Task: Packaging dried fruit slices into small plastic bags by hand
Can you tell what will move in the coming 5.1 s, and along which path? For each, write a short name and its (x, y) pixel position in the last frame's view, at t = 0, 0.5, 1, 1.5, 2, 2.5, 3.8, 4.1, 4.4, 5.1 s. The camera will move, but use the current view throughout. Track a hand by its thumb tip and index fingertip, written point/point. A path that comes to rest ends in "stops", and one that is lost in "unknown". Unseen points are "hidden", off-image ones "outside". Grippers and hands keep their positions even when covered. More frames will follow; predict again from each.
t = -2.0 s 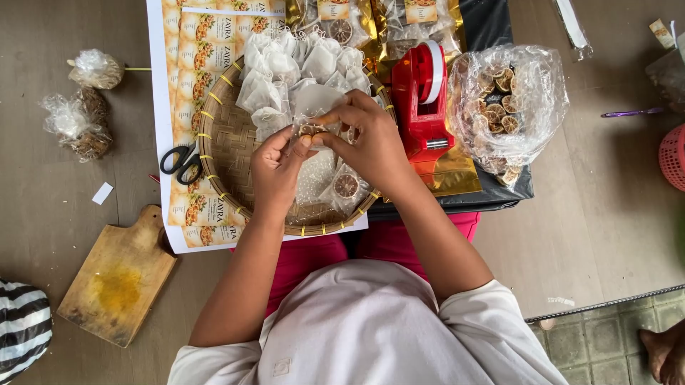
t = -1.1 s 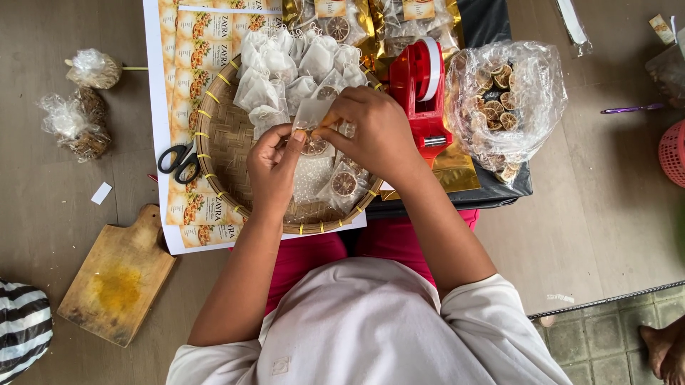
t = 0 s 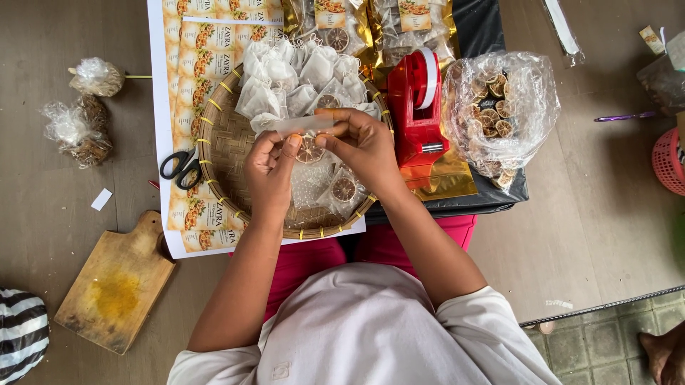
small clear packet with dried citrus slice: (307, 143) (310, 153) (318, 165) (313, 153) (311, 146) (307, 144) (311, 145) (311, 143) stops
left hand: (296, 139)/(298, 135) (300, 136)/(305, 127) (298, 149)/(312, 157) (309, 145)/(288, 102) (296, 142)/(306, 149) (304, 149)/(307, 144) (311, 149)/(310, 145) (310, 148)/(311, 144) (310, 148)/(312, 143) (304, 152)/(308, 144)
right hand: (312, 142)/(319, 114) (325, 137)/(320, 124) (330, 146)/(328, 149) (334, 133)/(328, 149) (318, 134)/(322, 132) (352, 126)/(345, 123) (442, 159)/(443, 166) (429, 170)/(434, 173) (391, 186)/(390, 176) (317, 149)/(326, 146)

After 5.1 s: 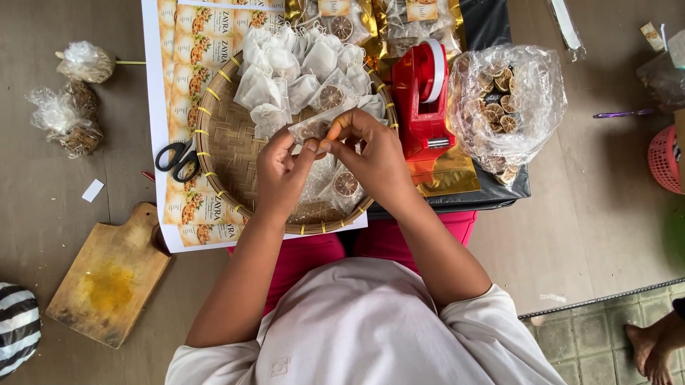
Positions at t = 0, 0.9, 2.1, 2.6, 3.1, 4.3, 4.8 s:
left hand: (306, 145)/(310, 136) (303, 134)/(307, 124) (299, 133)/(306, 127) (297, 136)/(301, 129) (298, 130)/(302, 122) (292, 138)/(299, 130) (330, 148)/(322, 130)
right hand: (320, 143)/(330, 139) (325, 150)/(329, 129) (320, 144)/(316, 133) (323, 147)/(314, 133) (320, 144)/(322, 130) (328, 130)/(335, 102) (324, 116)/(324, 123)

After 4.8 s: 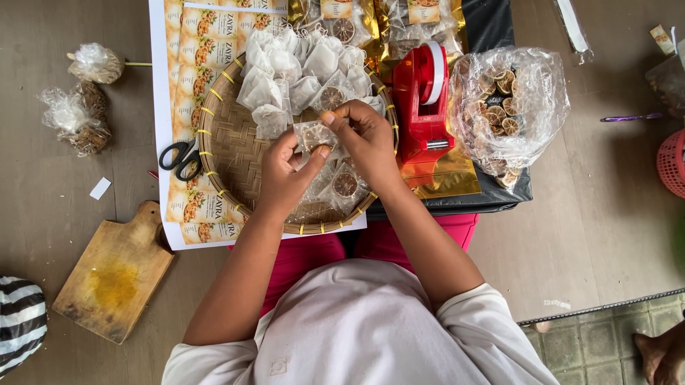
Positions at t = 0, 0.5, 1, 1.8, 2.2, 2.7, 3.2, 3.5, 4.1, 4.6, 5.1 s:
small clear packet with dried citrus slice: (315, 137) (315, 136) (315, 124) (315, 123) (298, 129) (304, 126) (308, 130) (303, 131) (309, 135) (310, 128) (305, 134)
left hand: (329, 150)/(322, 132) (300, 132)/(313, 136) (319, 153)/(307, 118) (313, 135)/(285, 98) (300, 139)/(310, 133) (312, 144)/(310, 133) (321, 162)/(314, 145) (321, 160)/(314, 144) (321, 165)/(319, 159) (320, 158)/(315, 150) (307, 138)/(305, 122)
right hand: (324, 119)/(324, 126) (329, 121)/(328, 120) (313, 137)/(318, 108) (328, 117)/(336, 112) (329, 123)/(325, 95) (323, 141)/(320, 114) (329, 136)/(327, 135) (324, 145)/(321, 139) (327, 133)/(323, 133) (349, 110)/(340, 109) (320, 136)/(329, 88)

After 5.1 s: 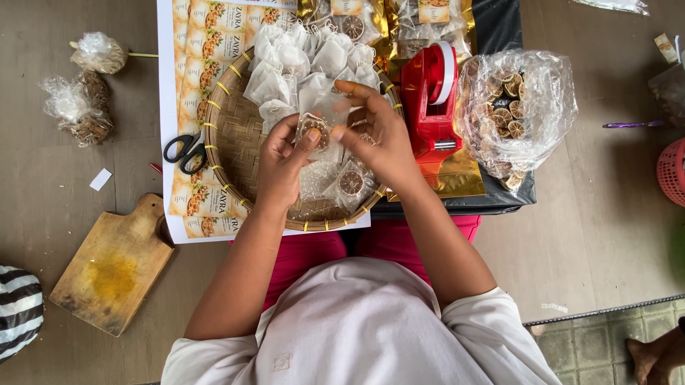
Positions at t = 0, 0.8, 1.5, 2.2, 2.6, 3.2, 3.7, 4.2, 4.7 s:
small clear packet with dried citrus slice: (315, 129) (321, 139) (321, 136) (342, 157) (345, 166) (341, 170) (326, 141) (329, 139) (328, 132)
left hand: (315, 133)/(314, 117) (313, 131)/(318, 127) (308, 128)/(313, 128) (325, 141)/(330, 128) (321, 143)/(336, 151) (334, 171)/(328, 160) (314, 138)/(321, 130) (295, 135)/(311, 140) (302, 124)/(321, 127)
right hand: (330, 132)/(340, 84) (332, 140)/(330, 132) (331, 125)/(339, 103) (359, 140)/(358, 134) (365, 140)/(359, 149) (364, 149)/(359, 165) (388, 129)/(372, 126) (343, 128)/(349, 121) (343, 125)/(346, 112)

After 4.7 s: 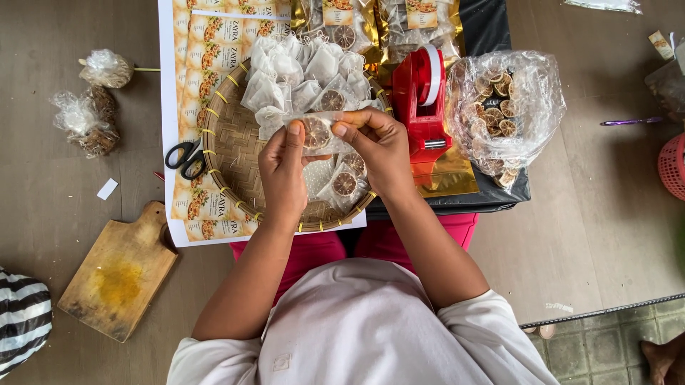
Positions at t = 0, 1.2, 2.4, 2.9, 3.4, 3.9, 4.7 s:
small clear packet with dried citrus slice: (315, 133) (324, 125) (324, 108) (316, 109) stops
small clear packet with dried citrus slice: (358, 134) (358, 134) (358, 134) (358, 134) (360, 115) stops
left hand: (294, 128)/(312, 130) (311, 127)/(317, 118) (310, 168)/(315, 138) (321, 162)/(320, 137) (346, 188)/(331, 147) (348, 199)/(334, 172) (296, 174)/(282, 142)
right hand: (333, 127)/(335, 115) (338, 116)/(344, 116) (348, 114)/(329, 88) (375, 103)/(364, 79) (365, 120)/(361, 102) (362, 157)/(370, 148) (324, 149)/(317, 135)

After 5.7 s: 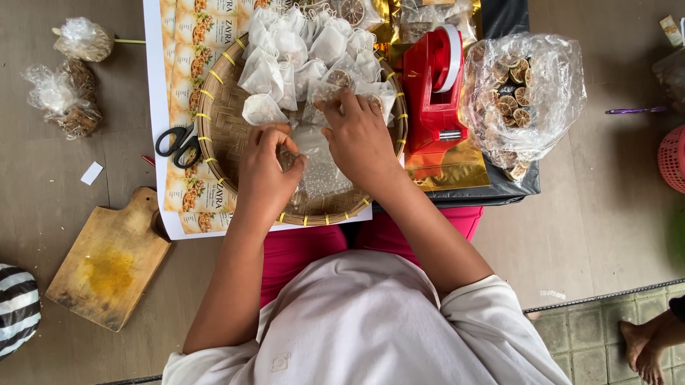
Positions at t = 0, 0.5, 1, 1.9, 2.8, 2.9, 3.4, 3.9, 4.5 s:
stack of empty dotted plastic bags: (318, 164) (325, 166) (311, 147) (313, 144) (271, 152) (279, 158) (333, 185) stops
single empty dotted plastic bag: hidden hidden hidden hidden (322, 177) (331, 169) (351, 112) (324, 107) (328, 113)
left hand: (301, 160)/(290, 151) (311, 148)/(302, 112) (283, 135)/(258, 92) (288, 130)/(281, 106) (244, 132)/(246, 113) (258, 139)/(261, 121) (319, 132)/(311, 116) (323, 111)/(320, 121) (325, 118)/(323, 100)
right hand: (327, 133)/(322, 108) (339, 122)/(328, 94) (343, 116)/(326, 102) (332, 114)/(331, 105) (335, 160)/(324, 154) (347, 153)/(337, 148) (371, 112)/(380, 97) (343, 111)/(350, 100) (348, 112)/(351, 115)

